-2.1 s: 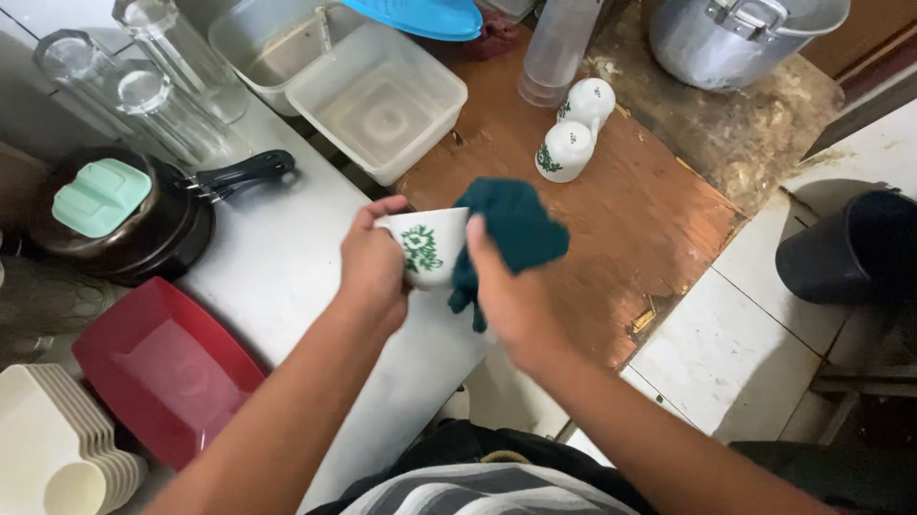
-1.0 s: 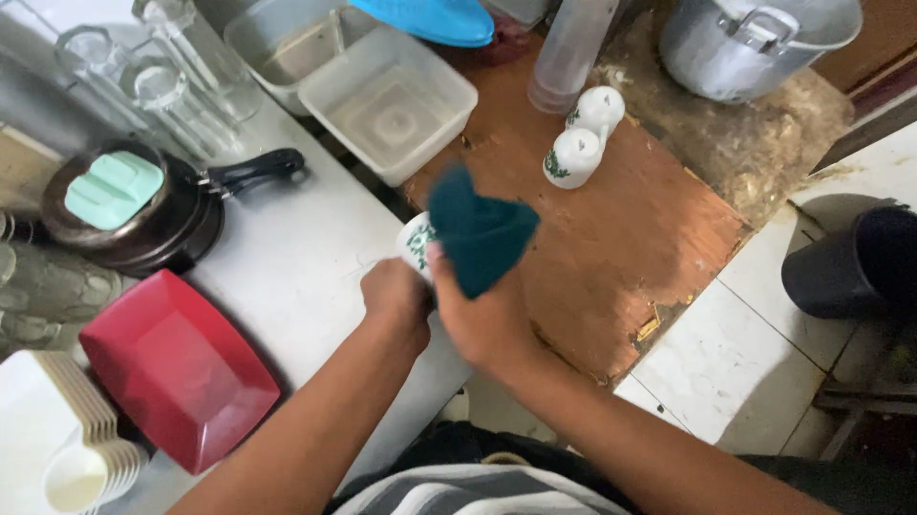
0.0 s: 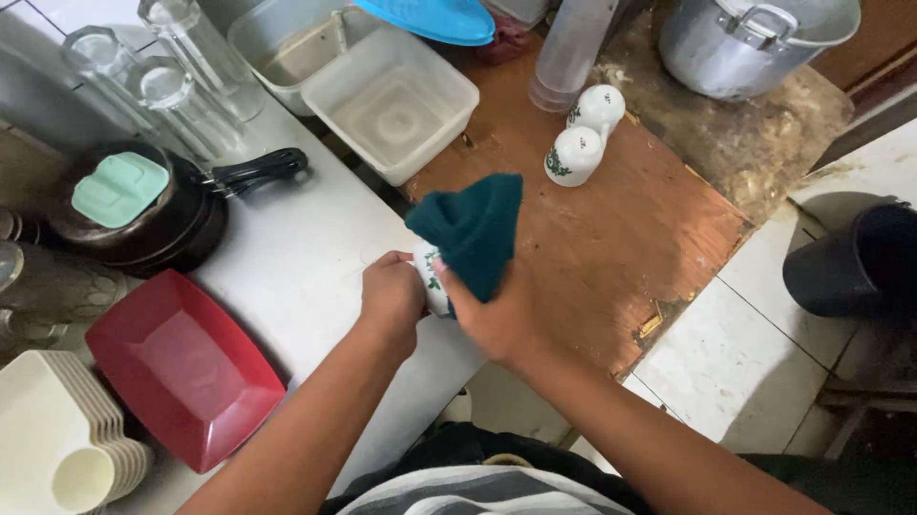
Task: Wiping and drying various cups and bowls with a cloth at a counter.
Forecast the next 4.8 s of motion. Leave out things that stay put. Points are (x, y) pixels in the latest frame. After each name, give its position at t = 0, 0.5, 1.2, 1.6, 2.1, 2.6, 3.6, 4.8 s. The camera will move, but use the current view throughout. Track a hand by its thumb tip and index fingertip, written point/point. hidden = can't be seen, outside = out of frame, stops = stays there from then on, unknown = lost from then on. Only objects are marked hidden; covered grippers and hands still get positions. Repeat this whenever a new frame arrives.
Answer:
white cup with green floral print: (431, 278) (432, 271) (445, 260) (447, 263) (457, 260) (448, 267) (455, 272) (496, 228)
dark teal cloth: (471, 229) (483, 255) (497, 253) (496, 257) (511, 264) (502, 272) (514, 260) (545, 233)
left hand: (415, 268)/(426, 260) (425, 221)/(449, 241) (417, 208)/(452, 239) (438, 204)/(454, 232) (452, 216)/(478, 245) (432, 228)/(456, 232) (430, 225)/(459, 236) (498, 189)/(503, 204)
right hand: (438, 265)/(449, 259) (460, 213)/(454, 224) (475, 210)/(457, 223) (473, 223)/(465, 232) (484, 236)/(475, 240) (479, 243)/(465, 245) (483, 244)/(475, 244) (529, 202)/(514, 203)

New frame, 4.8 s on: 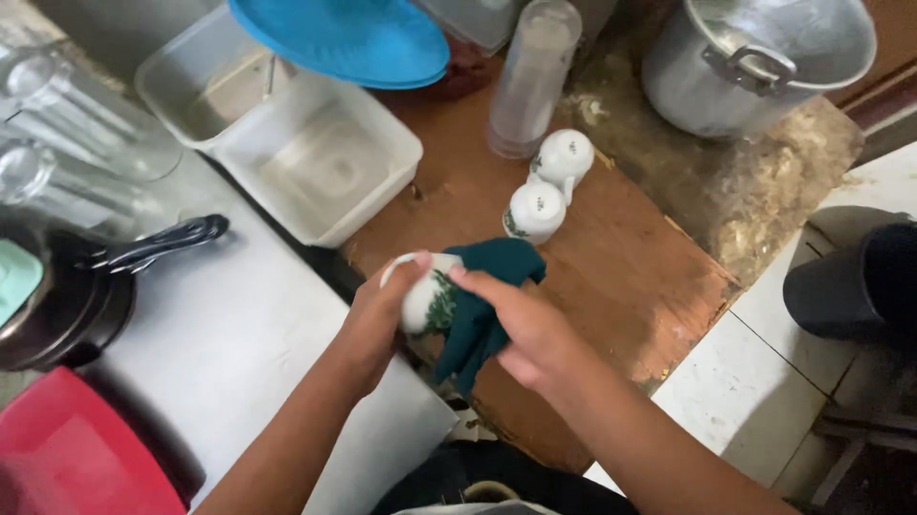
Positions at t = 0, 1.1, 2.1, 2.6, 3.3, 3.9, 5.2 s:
white cup with green floral print: (428, 295) (487, 299) (465, 279) (460, 280) (447, 268) hidden (425, 257)
dark teal cloth: (484, 300) (543, 285) (531, 273) (519, 274) (504, 272) (496, 291) (479, 287)
left hand: (425, 255)/(442, 261) (501, 257)/(505, 246) (465, 242)/(496, 259) (468, 228)/(492, 252) (449, 236)/(482, 259) (458, 239)/(502, 272) (456, 242)/(454, 234)
right hand: (461, 270)/(454, 261) (518, 267)/(507, 262) (491, 296)/(510, 259) (476, 304)/(502, 258) (474, 270)/(481, 247) (476, 265)/(480, 250) (488, 245)/(476, 250)

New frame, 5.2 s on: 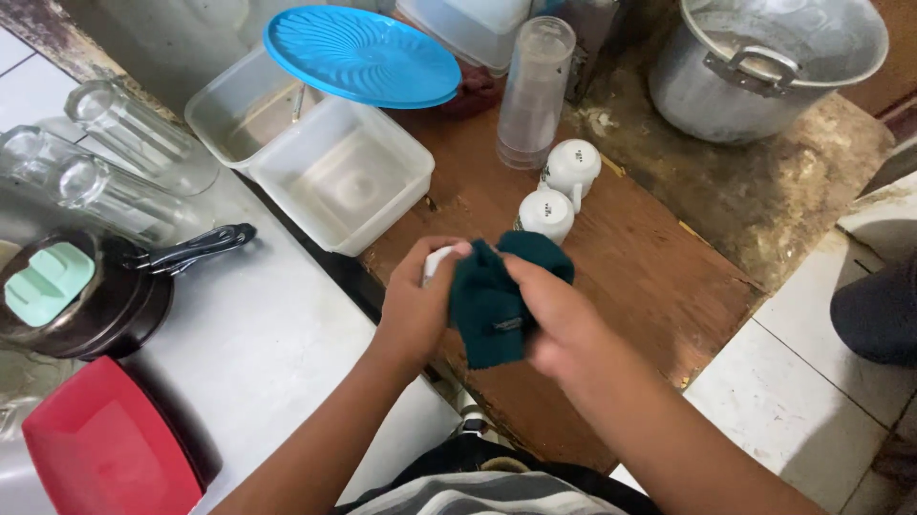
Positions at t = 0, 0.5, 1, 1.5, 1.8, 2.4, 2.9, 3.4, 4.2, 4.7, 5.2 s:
white cup with green floral print: (440, 266) (433, 264) (429, 295) (403, 261) (425, 228) (421, 269) hidden hidden hidden hidden hidden
dark teal cloth: (496, 298) (487, 298) (486, 283) (473, 280) (430, 295) (472, 263) (472, 277) (472, 280) (497, 287) (506, 277) (510, 292)
left hand: (467, 251)/(468, 245) (455, 262)/(455, 256) (435, 256)/(456, 265) (386, 212)/(443, 221) (373, 220)/(413, 227) (411, 238)/(459, 244) (434, 268)/(469, 273) (440, 268)/(471, 267) (450, 277)/(480, 275) (477, 275)/(491, 275) (449, 258)/(481, 273)
right hand: (503, 257)/(492, 262) (491, 252)/(482, 256) (502, 250)/(496, 249) (447, 334)/(442, 297) (387, 333)/(411, 264) (429, 279)/(438, 276) (433, 308)/(453, 292) (429, 306)/(449, 282) (451, 310)/(460, 290) (471, 291)/(483, 271) (497, 266)/(494, 253)

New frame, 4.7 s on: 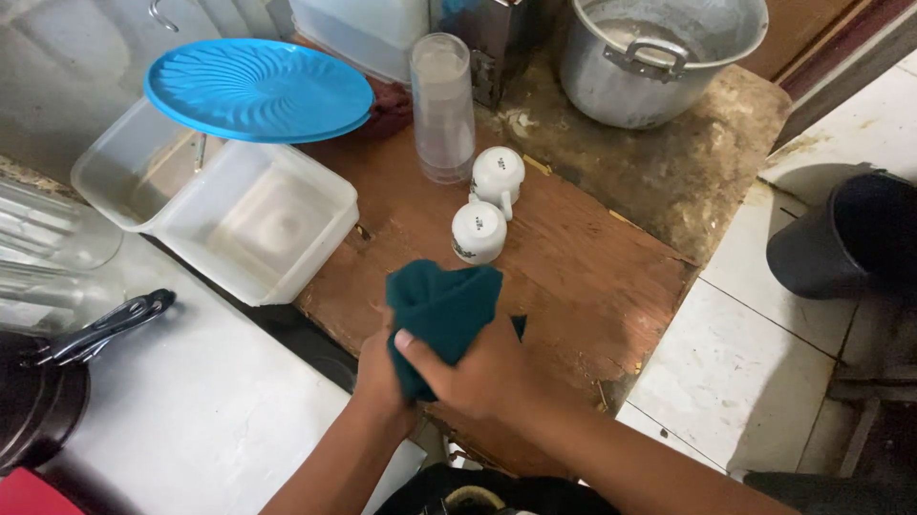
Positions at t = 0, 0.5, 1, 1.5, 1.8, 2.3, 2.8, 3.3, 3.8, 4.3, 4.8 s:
white cup with green floral print: hidden hidden (339, 364) outside outside outside outside outside outside outside outside
dark teal cloth: (438, 315) (449, 325) (398, 357) (231, 504) outside outside outside outside outside outside outside
left hand: (417, 308)/(433, 304) (385, 296)/(423, 303) (313, 317)/(354, 335) (127, 503)/(148, 480) outside outside outside outside outside outside outside
right hand: (403, 339)/(416, 311) (430, 302)/(428, 286) (386, 290)/(377, 304) (197, 434)/(193, 447) outside outside outside outside outside outside outside

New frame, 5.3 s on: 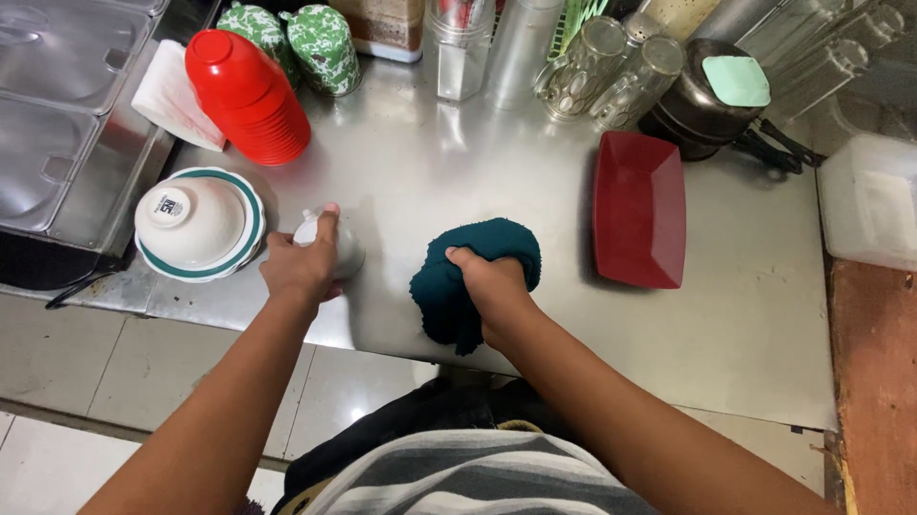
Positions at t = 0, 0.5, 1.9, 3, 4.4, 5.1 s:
dark teal cloth: (467, 275) (462, 257) (465, 218) (310, 107) (316, 94) (421, 132)
stack of red bowls: (238, 84) (238, 84) (234, 103) (234, 79) (235, 69) (332, 112)
left hand: (335, 207)/(291, 245) (322, 200)/(278, 206) (256, 80)/(207, 79) (207, 39)/(235, 72) (187, 7)/(235, 31) (295, 74)/(337, 84)
right hand: (453, 249)/(457, 258) (453, 241)/(455, 244) (459, 185)/(450, 193) (296, 49)/(283, 67) (296, 37)/(285, 50) (396, 82)/(373, 99)

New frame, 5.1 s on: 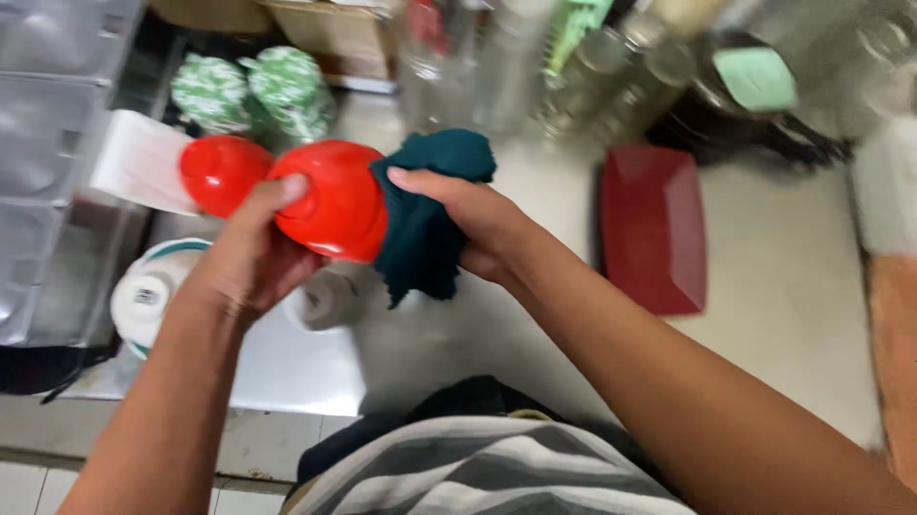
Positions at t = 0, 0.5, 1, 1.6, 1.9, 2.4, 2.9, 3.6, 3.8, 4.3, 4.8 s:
dark teal cloth: (430, 212) (701, 349) (777, 401) (791, 383) (845, 338) (837, 292) (823, 292) (760, 393) (769, 385) (848, 294) (847, 303)
red rectangular plate: (653, 227) (653, 227) (653, 227) (653, 227) (646, 264) (535, 266) (416, 241) (444, 256) stops
stack of red bowls: (332, 200) (625, 324) (707, 377) (719, 374) (719, 374) (719, 374) (719, 374) (719, 374) (719, 374) (719, 374) hidden
small red bowl: hidden hidden hidden hidden hidden hidden hidden (711, 355) (707, 349) (763, 295) hidden
left hand: (290, 174)/(334, 164) (633, 309)/(602, 292) (731, 367)/(665, 339) (678, 310)/(627, 313) (593, 308)/(571, 301) (486, 316)/(466, 313) (401, 289)/(411, 297) (764, 380)/(662, 319) (752, 385)/(665, 321) (783, 265)/(802, 266) (807, 238)/(785, 234)
right hand: (398, 168)/(374, 179) (681, 305)/(657, 305) (760, 364)/(729, 365) (768, 350)/(755, 354) (786, 339)/(793, 349) (764, 301)/(778, 290) (764, 294)/(771, 291) (765, 380)/(768, 362) (769, 368)/(753, 349) (807, 328)/(779, 295) (799, 320)/(760, 300)

